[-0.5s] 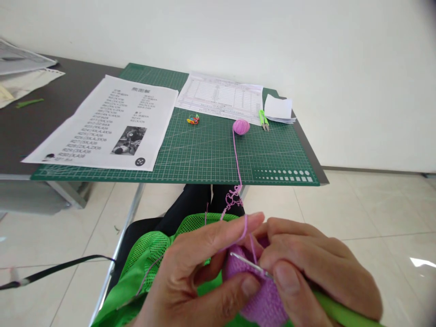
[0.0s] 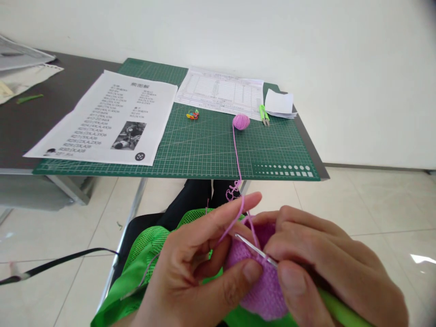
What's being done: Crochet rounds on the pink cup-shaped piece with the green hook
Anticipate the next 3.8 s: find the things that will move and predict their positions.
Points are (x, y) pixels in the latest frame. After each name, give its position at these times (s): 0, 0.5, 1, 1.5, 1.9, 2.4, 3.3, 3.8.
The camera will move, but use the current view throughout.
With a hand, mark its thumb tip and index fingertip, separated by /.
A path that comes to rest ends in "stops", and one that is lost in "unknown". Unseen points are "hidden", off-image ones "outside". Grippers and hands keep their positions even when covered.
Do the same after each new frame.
pink cup-shaped crochet piece: (260, 277) (267, 292) (284, 300) (297, 307) (296, 304) (297, 307) (292, 308) (293, 304)
green-handled crochet hook: (317, 292) (304, 290) (325, 300) hidden (331, 299) (329, 293) hidden hidden
left hand: (263, 262)/(253, 198) (273, 263)/(259, 195) (283, 285)/(273, 196) (299, 307)/(290, 201) (296, 299)/(273, 181) (300, 298)/(270, 181) (297, 276)/(259, 172) (289, 275)/(264, 180)
right hand: (270, 256)/(265, 266) (292, 274)/(269, 263) unknown

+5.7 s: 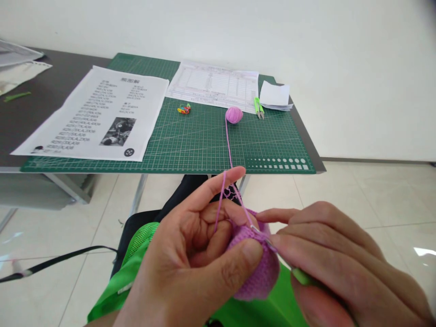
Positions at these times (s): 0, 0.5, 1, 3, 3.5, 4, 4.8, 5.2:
pink cup-shaped crochet piece: (258, 263) (260, 271) (279, 276) (277, 279) (269, 268) (268, 258) (275, 230) (293, 254)
green-handled crochet hook: (301, 275) (322, 285) (349, 298) hidden (358, 265) (355, 266) (351, 267) (382, 269)
left hand: (270, 235)/(239, 175) (276, 243)/(249, 180) (291, 265)/(278, 188) (288, 264)/(274, 192) (289, 255)/(278, 199) (287, 247)/(269, 190) (241, 219)/(255, 210) (274, 228)/(264, 163)

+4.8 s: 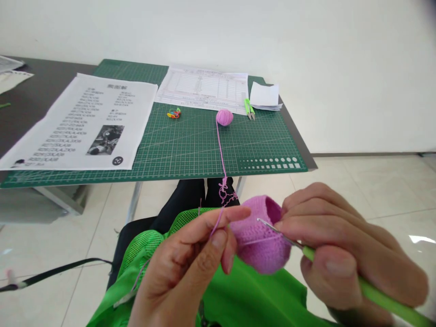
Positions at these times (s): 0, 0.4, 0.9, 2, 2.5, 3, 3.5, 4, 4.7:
pink cup-shaped crochet piece: (262, 236) (278, 260) (302, 291) (261, 263) (265, 274) (263, 273) (275, 285) (281, 289) (274, 285)
green-handled crochet hook: (334, 271) (362, 271) hidden (313, 295) (309, 295) (316, 282) (334, 307) hidden hidden
left hand: (230, 226)/(243, 216) (260, 234)/(248, 169) (299, 286)/(267, 174) (259, 238)/(220, 170) (261, 248)/(225, 171) (255, 243)/(227, 175) (269, 260)/(246, 178) (272, 264)/(251, 179) (274, 266)/(241, 179)
right hand: (317, 259)/(275, 246) (324, 245)/(293, 258) unknown

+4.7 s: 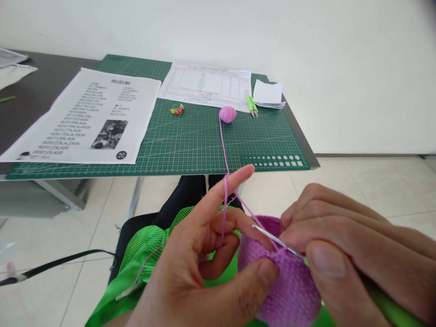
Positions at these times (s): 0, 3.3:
left hand: (279, 256)/(246, 171) (282, 262)/(264, 180)

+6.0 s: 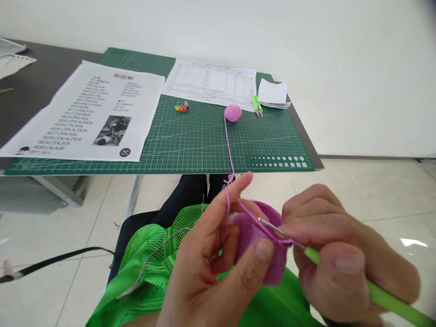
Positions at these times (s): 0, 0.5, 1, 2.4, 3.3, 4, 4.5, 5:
pink cup-shaped crochet piece: (262, 243) (271, 224) (280, 267) (273, 244) (266, 247) (279, 280) (274, 256) (277, 257)
green-handled crochet hook: (334, 271) (335, 264) (367, 270) (335, 287) (325, 283) hidden (325, 309) (338, 317)
left hand: (266, 227)/(251, 178) (240, 222)/(256, 216) (271, 232)/(244, 164) (279, 242)/(229, 163) (274, 233)/(223, 164) (289, 263)/(247, 171) (273, 269)/(245, 173) (285, 272)/(238, 169)
right hand: (301, 233)/(281, 249) (326, 271)/(281, 246) (317, 228)/(306, 270) (301, 239)/(292, 275) (281, 234)/(270, 245) unknown

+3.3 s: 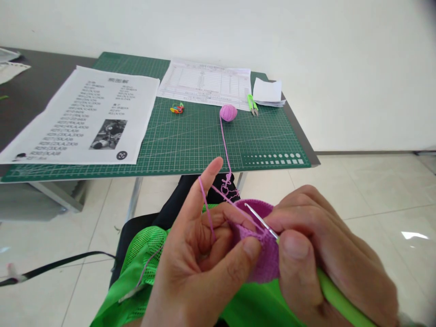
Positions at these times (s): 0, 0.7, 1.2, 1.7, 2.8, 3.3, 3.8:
pink cup-shaped crochet piece: (259, 242) (270, 272) (267, 250) (268, 251) (273, 261) (275, 263) (259, 230)
green-handled crochet hook: (313, 272) (339, 289) (315, 298) (327, 304) hidden hidden hidden
left hand: (267, 228)/(218, 163) (280, 256)/(240, 168) (267, 263)/(237, 171) (277, 265)/(230, 167) (277, 260)/(253, 173) (279, 258)/(255, 172) (279, 248)/(245, 180)

